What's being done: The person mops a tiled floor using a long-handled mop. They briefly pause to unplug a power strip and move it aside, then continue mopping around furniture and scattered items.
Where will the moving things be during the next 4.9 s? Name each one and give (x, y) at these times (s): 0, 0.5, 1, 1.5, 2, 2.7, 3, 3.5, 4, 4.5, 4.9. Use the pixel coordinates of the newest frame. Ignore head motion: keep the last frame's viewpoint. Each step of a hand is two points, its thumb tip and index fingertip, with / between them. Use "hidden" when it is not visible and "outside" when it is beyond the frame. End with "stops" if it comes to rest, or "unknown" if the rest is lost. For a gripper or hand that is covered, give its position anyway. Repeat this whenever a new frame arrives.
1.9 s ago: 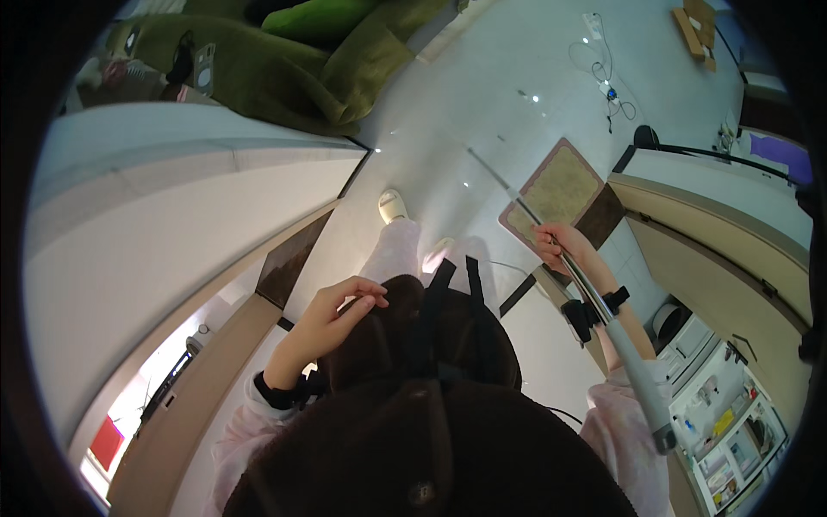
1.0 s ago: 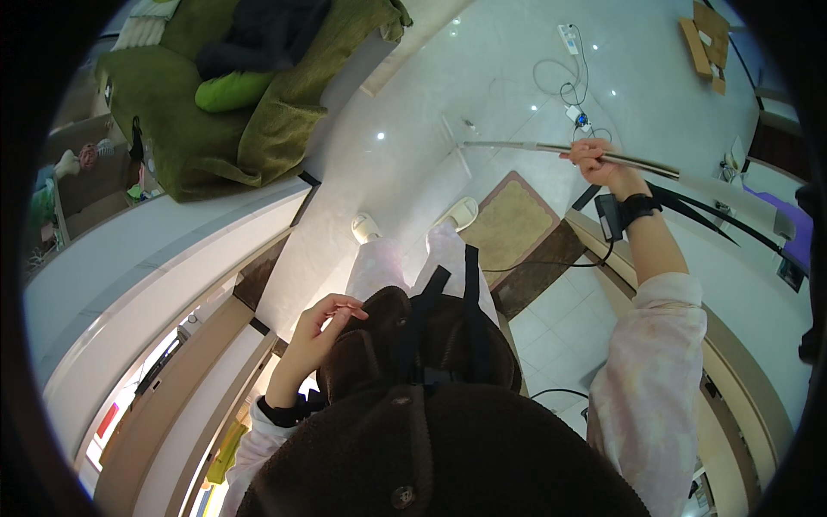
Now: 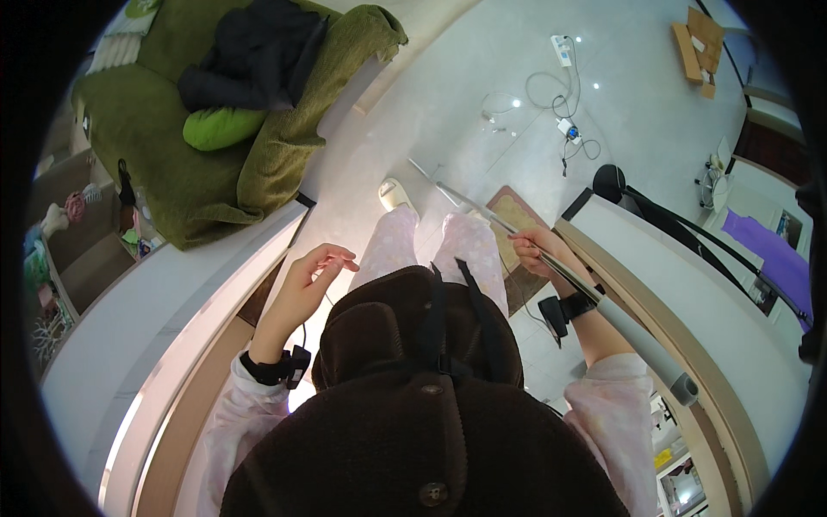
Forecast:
long-handled squeegee mop: (523, 240) (590, 176) (502, 219) (583, 148) (509, 138) (550, 183) (523, 121) (567, 169) (537, 87) (531, 118) outside
left hand: (341, 261)/(352, 261) (441, 300)/(447, 298) (499, 330)/(503, 324) (490, 329)/(496, 324) (440, 282)/(447, 280) (361, 168)/(369, 173) (399, 151)/(405, 157) (472, 87)/(475, 98) outside outside outside
right hand: (514, 234)/(527, 241) (604, 171)/(601, 176) (519, 218)/(535, 218) (610, 153)/(616, 158) (527, 121)/(510, 120) (573, 155)/(560, 150) (552, 71)/(550, 68) (614, 126)/(609, 118) (581, 9)/(574, 4) (598, 45)/(590, 36) outside

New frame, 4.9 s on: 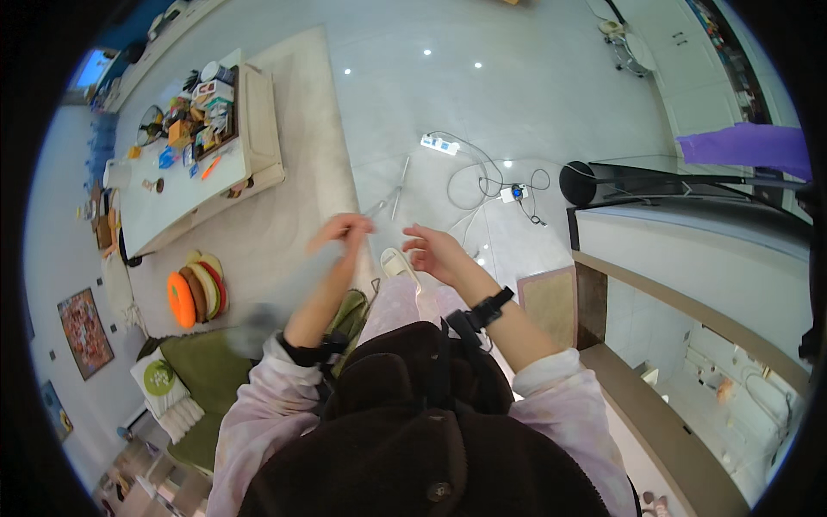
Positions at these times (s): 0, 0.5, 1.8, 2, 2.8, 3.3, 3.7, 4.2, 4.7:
long-handled squeegee mop: (342, 239) (377, 281) (400, 220) stops
white power strip: (439, 143) (439, 143) (439, 143) (439, 143) (439, 143) (439, 143) (439, 143) (433, 121) (295, 179)
white phone with attached cooling fan: (513, 194) (513, 194) (514, 193) (513, 194) (529, 171) (557, 195) (552, 199) (553, 200) (524, 152)
long white power cord: (459, 200) (459, 200) (459, 200) (459, 200) (459, 200) (459, 200) (459, 200) (474, 173) (442, 144)
left hand: (363, 226)/(368, 222) (340, 362)/(345, 359) (392, 345)/(396, 348) (391, 342)/(394, 345) (421, 166)/(426, 153) (430, 140)/(435, 133) (430, 145)/(434, 136) (422, 129)/(422, 117) (306, 189)/(291, 191)
right hand: (414, 225)/(404, 232) (560, 303)/(553, 305) (520, 200)/(529, 197) (519, 200)/(528, 197) (540, 170)/(545, 170) (570, 202)/(572, 198) (565, 204)/(568, 201) (566, 203)/(569, 200) (538, 151)/(535, 144)

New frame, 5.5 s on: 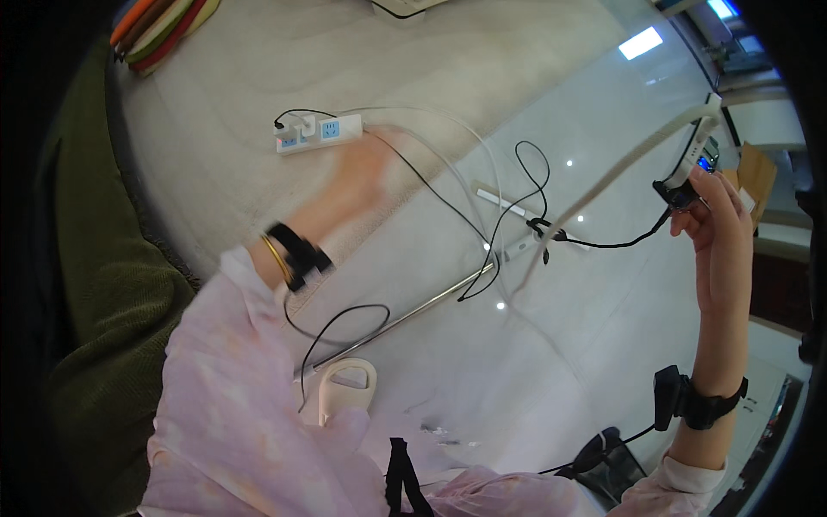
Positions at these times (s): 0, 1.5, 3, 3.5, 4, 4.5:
white phone with attached cooling fan: (691, 158) (407, 5) (422, 100) stops
left hand: (384, 199)/(394, 141) (281, 172)/(249, 169) (279, 237)/(274, 222) stops
right hand: (698, 168)/(683, 179) (379, 4)/(425, 14) (434, 128)/(435, 122) (398, 140)/(404, 133) (424, 168)/(424, 167) (446, 187)/(449, 186)

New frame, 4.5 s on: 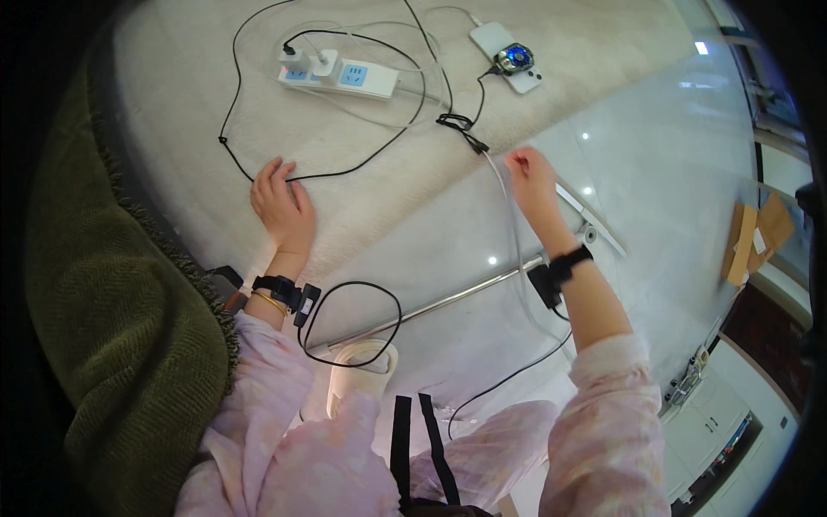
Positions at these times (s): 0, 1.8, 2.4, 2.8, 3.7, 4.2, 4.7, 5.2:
long-handled squeegee mop: (472, 290) (400, 339) hidden hidden outside outside hidden hidden
left hand: (295, 183)/(292, 165) (263, 459)/(253, 453) unknown
right hand: (510, 158)/(513, 158) outside outside outside outside outside (539, 511)/(535, 509) outside

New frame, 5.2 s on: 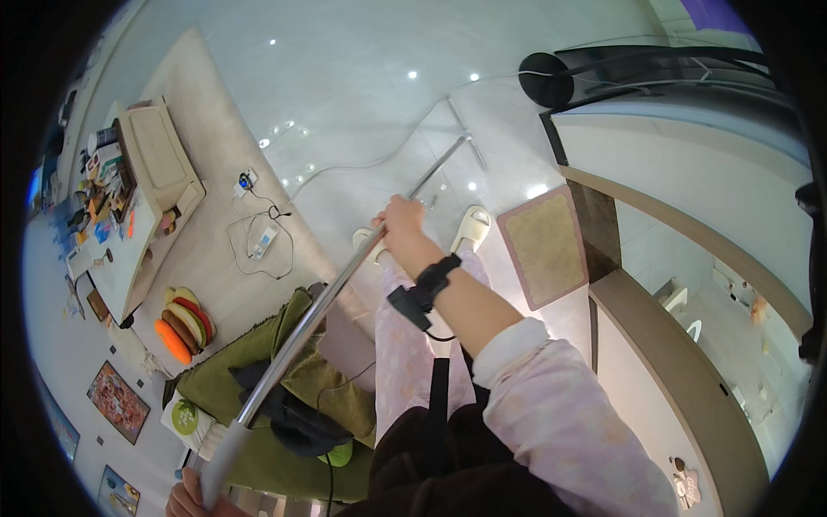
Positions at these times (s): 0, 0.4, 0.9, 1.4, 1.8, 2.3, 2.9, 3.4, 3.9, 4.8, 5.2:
long-handled squeegee mop: (359, 256) (511, 289) (513, 270) (418, 317) (421, 310) (419, 302) (373, 228) (308, 149) (380, 230) (400, 252) (481, 267)
long white power cord: (407, 140) (407, 140) (407, 140) (407, 140) (407, 140) (370, 139) (364, 138) (336, 87) (356, 110) (371, 116) (371, 118)
left hand: outside outside (322, 289)/(340, 249) (264, 227)/(262, 227) (339, 174)/(342, 158) (320, 178)/(316, 185) (306, 196)/(305, 201) (292, 162)/(294, 169) (303, 176)/(302, 180) (302, 180)/(301, 186) (302, 186)/(300, 192)
right hand: (400, 195)/(398, 201) (514, 193)/(510, 198) (510, 280)/(508, 279) (397, 432)/(392, 428) (403, 364)/(406, 362) (419, 304)/(419, 299) (371, 225)/(371, 220) (303, 140)/(310, 133) (369, 230)/(382, 222) (391, 253)/(408, 244) (472, 256)/(484, 249)

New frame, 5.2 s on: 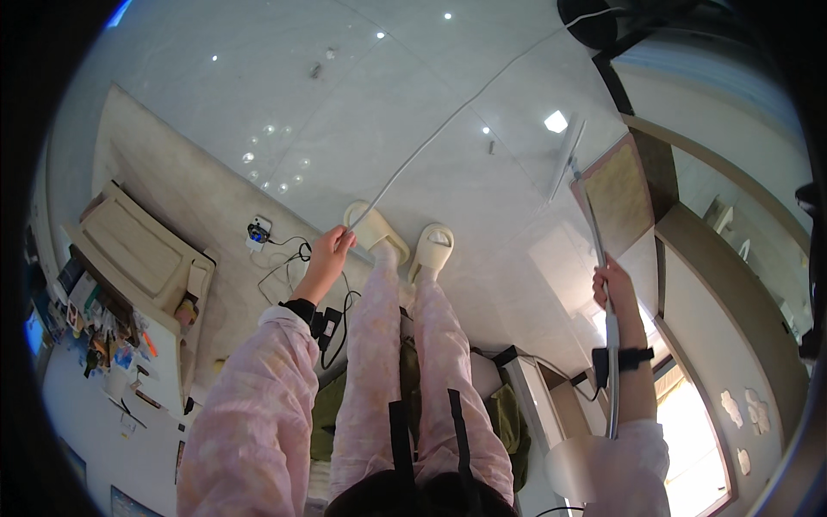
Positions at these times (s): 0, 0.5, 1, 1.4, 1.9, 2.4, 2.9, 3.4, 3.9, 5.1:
long-handled squeegee mop: (605, 278) (519, 275) (542, 302) (653, 269) (613, 189) (640, 143) (582, 111) (451, 246) (450, 133) (746, 337)
long white power cord: (446, 123) (450, 124) (448, 129) (478, 129) (487, 168) (499, 178) (492, 167) (508, 183) (502, 148) (502, 148)
left hand: (351, 234)/(350, 241) (355, 242)/(354, 248) (353, 237)/(352, 246) (388, 254)/(394, 243) (421, 292)/(423, 261) (436, 281)/(434, 260) (447, 270)/(445, 255) (469, 269)/(462, 258) (475, 280)/(469, 275) (335, 415)/(325, 391)
right hand: (596, 270)/(599, 250) (510, 266)/(517, 234) (540, 310)/(536, 275) (657, 303)/(652, 262) (599, 168)/(592, 154) (623, 130)/(616, 125) (596, 131)/(572, 109) (476, 262)/(464, 237) (458, 150)/(440, 129) (742, 371)/(740, 381)

